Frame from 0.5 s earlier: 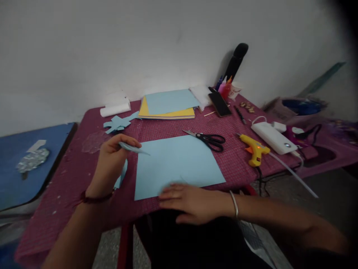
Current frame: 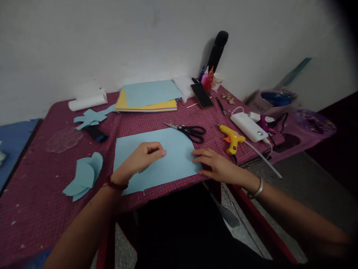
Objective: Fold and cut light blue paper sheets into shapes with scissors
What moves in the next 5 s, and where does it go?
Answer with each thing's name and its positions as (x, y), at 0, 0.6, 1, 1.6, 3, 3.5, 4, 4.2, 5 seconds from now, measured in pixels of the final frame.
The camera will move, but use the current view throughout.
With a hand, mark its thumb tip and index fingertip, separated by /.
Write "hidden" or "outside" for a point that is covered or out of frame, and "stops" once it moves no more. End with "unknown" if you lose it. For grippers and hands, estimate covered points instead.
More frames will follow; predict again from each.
small light blue paper petal: (154, 157) (180, 166) (180, 164) (179, 166) (188, 157) (187, 156) stops
large light blue paper sheet: (159, 158) (152, 158) stops
left hand: (166, 152)/(163, 158) (191, 178)/(187, 167) (186, 174)/(185, 168) (185, 173)/(183, 170) (187, 169)/(191, 171) (191, 173)/(187, 170) (189, 168)/(187, 170) stops
right hand: (200, 171)/(192, 163) (201, 160)/(197, 159) (211, 167)/(208, 169) (208, 167)/(204, 165) (206, 167)/(200, 163) (206, 166)/(199, 161) (209, 166)/(199, 159) (211, 167)/(199, 156) (199, 167)/(198, 167)

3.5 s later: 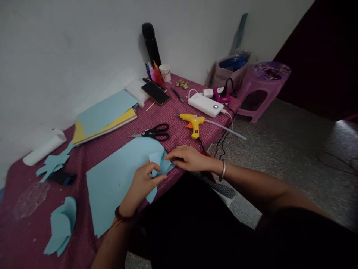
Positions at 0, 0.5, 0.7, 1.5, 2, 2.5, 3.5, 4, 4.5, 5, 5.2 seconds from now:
small light blue paper petal: (155, 161) (154, 161) (154, 160) (153, 160) (154, 161) (151, 168) (105, 187) (106, 189) (108, 186) (119, 187) (119, 187)
large light blue paper sheet: (124, 176) (124, 176) (124, 176) (124, 177) (124, 178) (128, 178) (134, 177) (135, 177) (138, 175) stops
black-handled scissors: (150, 133) (150, 133) (150, 133) (150, 133) (150, 133) (150, 133) (150, 133) (150, 133) (150, 133) (154, 133) (160, 123)
left hand: (164, 174)/(160, 173) (160, 171)/(159, 173) (160, 171)/(159, 175) (159, 171)/(158, 175) (159, 171)/(158, 176) (155, 167)/(157, 161) (105, 167)/(107, 167) (105, 169)/(108, 169) (101, 169)/(106, 170) (116, 168)/(114, 161) (114, 168)/(111, 163)
right hand: (174, 162)/(165, 161) (177, 161)/(163, 160) (177, 161)/(159, 157) (168, 166)/(167, 166) (170, 164)/(172, 165) (172, 162)/(171, 162) (148, 190)/(133, 180) (137, 196)/(121, 179) (145, 151)/(138, 149) (162, 133)/(154, 129) (166, 124)/(164, 121)

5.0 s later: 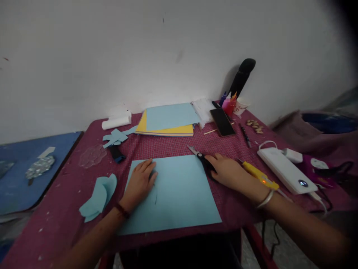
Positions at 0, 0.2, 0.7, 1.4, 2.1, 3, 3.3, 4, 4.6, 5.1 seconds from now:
large light blue paper sheet: (169, 191) (169, 191) (169, 191) (174, 188) (172, 192) (173, 194) (172, 194) (172, 195) (168, 186) (170, 171)
black-handled scissors: (204, 160) (215, 153) (218, 154) stops
left hand: (156, 172)/(157, 163) (155, 171)/(154, 163) (154, 171)/(154, 166) (164, 183)/(164, 186) (159, 180)/(163, 175) (164, 185)/(165, 181) (164, 184)/(164, 183) (160, 183)/(164, 180) (165, 162)/(161, 162) (165, 150)/(167, 144)
right hand: (214, 167)/(206, 157) (223, 159)/(220, 154) (189, 176)/(181, 161) (171, 163)/(174, 157) (164, 177)/(159, 176) (157, 162)/(159, 164) (146, 165)/(148, 165) (187, 146)/(184, 146) (197, 137)/(189, 143) (182, 167)/(176, 158)

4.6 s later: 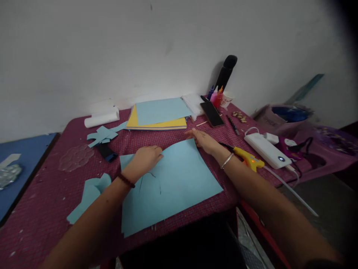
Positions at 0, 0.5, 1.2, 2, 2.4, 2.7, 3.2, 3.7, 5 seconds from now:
small light blue paper petal: (150, 183) (150, 183) (161, 169) (153, 168) (153, 168) (153, 168) (153, 168) (153, 168) (119, 176)
large light blue paper sheet: (168, 179) (168, 164) (170, 161) (171, 162) (168, 161) stops
left hand: (162, 155)/(158, 156) (161, 144)/(162, 138) (163, 172)/(163, 158) (141, 208)/(148, 200) (132, 209)/(141, 198) (132, 206)/(136, 202) (148, 192)/(153, 186) (162, 216)/(159, 222) (124, 189)/(130, 191)
right hand: (192, 128)/(184, 136) (180, 159)/(173, 151) (191, 194)/(168, 178) (191, 181)/(177, 182) (180, 178)/(180, 183) (182, 179)/(181, 183) (204, 172)/(192, 168) (201, 172)/(192, 169) (205, 163)/(198, 164)

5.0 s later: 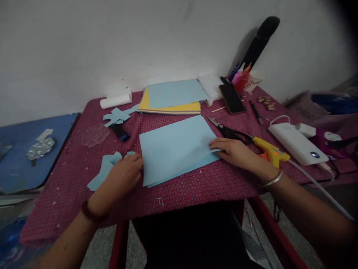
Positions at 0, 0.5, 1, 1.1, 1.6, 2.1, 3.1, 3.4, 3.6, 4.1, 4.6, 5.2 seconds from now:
small light blue paper petal: (131, 155) (126, 165) (126, 165) (126, 165) (128, 166) (110, 166) (162, 154) (160, 154) (160, 154) (163, 154) (164, 152) (165, 152)
large light blue paper sheet: (178, 148) (177, 145) (181, 151) (180, 149) (183, 155) (182, 152) (183, 150) stops
left hand: (136, 167)/(141, 169) (151, 176)/(157, 168) (150, 170)/(150, 175) (150, 167)/(149, 174) (130, 172)/(125, 158) (106, 165)/(99, 154) (154, 152)/(157, 150) (149, 153)/(155, 155) (152, 161)/(157, 156) (162, 164)/(158, 157) (164, 161)/(165, 149) (166, 161)/(166, 150)
right hand: (218, 151)/(210, 151) (218, 150)/(212, 150) (222, 148)/(221, 150) (220, 146)/(225, 150) (216, 143)/(227, 148) (216, 143)/(225, 147) stops

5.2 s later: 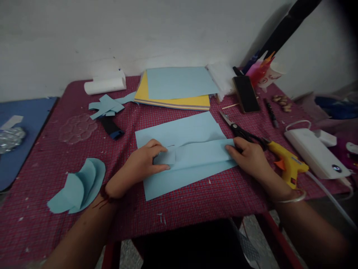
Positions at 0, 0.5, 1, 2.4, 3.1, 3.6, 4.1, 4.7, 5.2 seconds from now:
small light blue paper petal: (167, 155) (151, 149) (205, 151) (184, 148) (188, 159) (190, 159) (188, 156) (121, 147) (147, 139)
large light blue paper sheet: (187, 152) (184, 153) (176, 154) (187, 152) (181, 149) (181, 150) (181, 149) (180, 153) (187, 154)
left hand: (168, 167)/(168, 153) (155, 149)/(162, 147) (201, 163)/(209, 153) (185, 166)/(194, 163) (181, 170)/(185, 162) (194, 172)/(186, 164) (190, 172)/(190, 174) (111, 152)/(113, 156) (147, 168)/(143, 169)
right hand: (227, 147)/(237, 153) (229, 146)/(239, 153) (221, 151)/(226, 156) (226, 152)/(222, 141) (225, 152)/(220, 143) (226, 153)/(222, 143) (226, 152)/(221, 143) (225, 151)/(225, 149) (232, 150)/(230, 149)

